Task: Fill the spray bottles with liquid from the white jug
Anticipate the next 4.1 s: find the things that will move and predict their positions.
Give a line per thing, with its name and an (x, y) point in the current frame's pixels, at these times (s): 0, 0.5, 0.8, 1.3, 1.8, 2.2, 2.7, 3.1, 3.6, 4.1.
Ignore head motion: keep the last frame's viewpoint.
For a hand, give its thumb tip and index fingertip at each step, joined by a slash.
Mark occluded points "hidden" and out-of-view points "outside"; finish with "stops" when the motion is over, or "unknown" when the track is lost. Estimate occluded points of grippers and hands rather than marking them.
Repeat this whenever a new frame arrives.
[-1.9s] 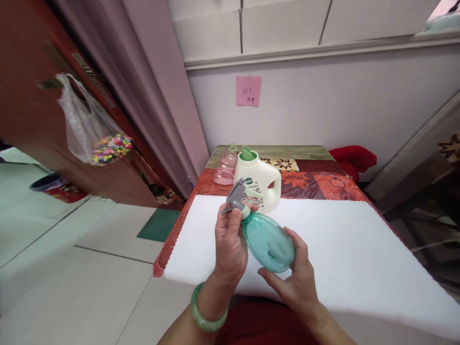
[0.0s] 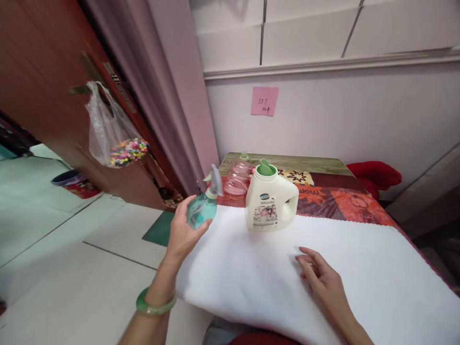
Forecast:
green translucent spray bottle: (201, 210) (224, 206) (231, 201) (233, 197) (228, 192) stops
grey trigger spray head with tube: (214, 181) (241, 208) (244, 202) (246, 199) hidden hidden hidden (249, 197) stops
white jug with green spout: (270, 200) (270, 200) (270, 200) (270, 200) (270, 200) (271, 199) (268, 208) (288, 224) (289, 230) (231, 220)
left hand: (210, 218)/(197, 197) (216, 212)/(232, 196) (221, 207)/(236, 192) (226, 206)/(236, 185) (246, 196)/(243, 179) (271, 206)/(261, 188) (275, 216)/(255, 205) (299, 237)/(283, 218) unknown
right hand: (300, 261)/(300, 252) (297, 263)/(298, 257) (295, 264)/(298, 257) (294, 263)/(296, 257) (297, 259)/(297, 255) (301, 259)/(299, 255) (301, 258)/(303, 244) (277, 254)/(303, 226) (281, 257)/(309, 234) (267, 236)/(274, 206)

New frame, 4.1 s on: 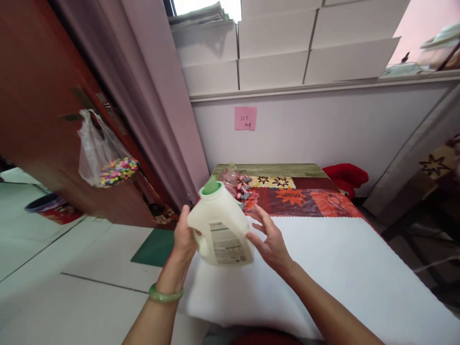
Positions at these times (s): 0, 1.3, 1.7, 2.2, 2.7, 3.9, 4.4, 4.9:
white jug with green spout: (220, 227) (203, 212) stops
left hand: (188, 207)/(197, 219) (256, 290)/(252, 253) (262, 265)/(256, 235) (277, 257)/(270, 231) (275, 245)/(264, 224) (283, 190)/(278, 178) (327, 227)/(309, 196) (282, 181)/(285, 206)
right hand: (249, 235)/(255, 209) (350, 247)/(368, 233) (340, 241)/(358, 226) (314, 242)/(322, 224) (315, 232)/(330, 220) (297, 196)/(281, 184) (290, 190)/(276, 184) unknown

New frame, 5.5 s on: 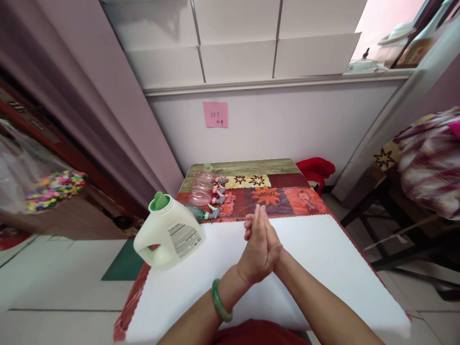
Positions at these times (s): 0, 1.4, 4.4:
left hand: (281, 246)/(261, 210) (247, 211)/(245, 199) unknown
right hand: (264, 205)/(249, 214) (275, 211)/(250, 201) (263, 207)/(248, 201)

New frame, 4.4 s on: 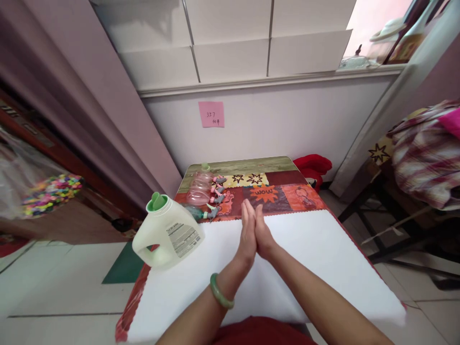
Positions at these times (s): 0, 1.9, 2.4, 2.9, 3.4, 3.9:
green translucent spray bottle: (195, 213) (195, 213) (195, 213) (195, 213) (198, 216) (256, 235)
grey trigger spray head with tube: (211, 213) (211, 213) (211, 213) (223, 212) (237, 211) (253, 211)
right hand: (259, 204)/(245, 199) (261, 179)/(257, 204) (266, 215)/(264, 222) (263, 223)/(264, 231) (262, 222)/(262, 229) (246, 245)/(258, 214)

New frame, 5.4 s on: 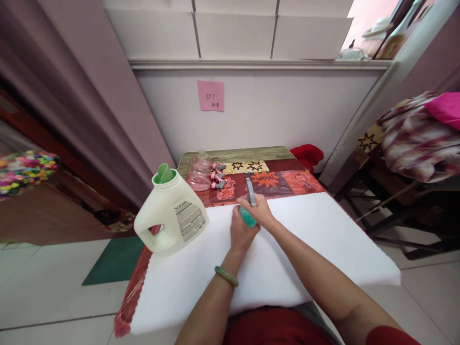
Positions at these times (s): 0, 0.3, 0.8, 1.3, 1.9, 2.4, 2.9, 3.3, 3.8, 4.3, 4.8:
grey trigger spray head with tube: (250, 192) (249, 193) (249, 196) (249, 193) (249, 192) (249, 194) (252, 197) (255, 197) (258, 195) (254, 192) (300, 159)
right hand: (238, 200)/(241, 203) (242, 205)/(248, 190) (252, 203)/(262, 188) (245, 201)/(254, 200) (244, 199)/(255, 201) (247, 201)/(250, 200) (257, 203)/(249, 201) (249, 207)/(252, 197) (252, 204)/(262, 197) (249, 200)/(258, 196) (294, 158)/(287, 153)

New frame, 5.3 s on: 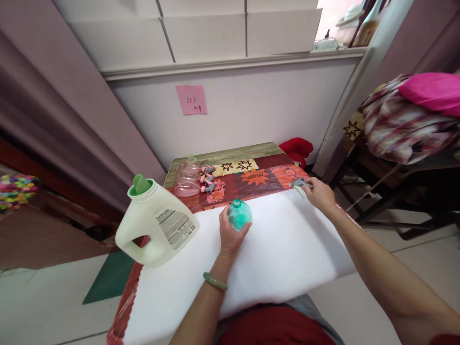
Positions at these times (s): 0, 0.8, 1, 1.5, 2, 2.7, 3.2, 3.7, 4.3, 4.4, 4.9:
green translucent spray bottle: (239, 215) (247, 199) (246, 198) (239, 197) (243, 205) stops
grey trigger spray head with tube: (301, 186) (299, 197) stops
white jug with green spout: (155, 225) (155, 225) (155, 225) (155, 225) (155, 225) (155, 225) (159, 225) (161, 239) (174, 243) (175, 239) (171, 246)
left hand: (248, 224)/(230, 206) (255, 205)/(241, 190) (258, 207)/(241, 191) (251, 205)/(231, 189) (255, 217)/(232, 197) (136, 248)/(112, 255) (141, 234)/(138, 236) (130, 243)/(124, 249) (157, 237)/(153, 237) (162, 241)/(149, 229) (101, 292)/(130, 258)
right hand: (303, 186)/(304, 183) (272, 214)/(268, 209) (272, 214)/(268, 211) (273, 213)/(270, 213) (273, 214)/(270, 214) (277, 213)/(274, 213) (276, 213)/(274, 214) (264, 222)/(262, 216) (206, 229)/(203, 216) (206, 229)/(204, 216) (208, 230)/(205, 213)

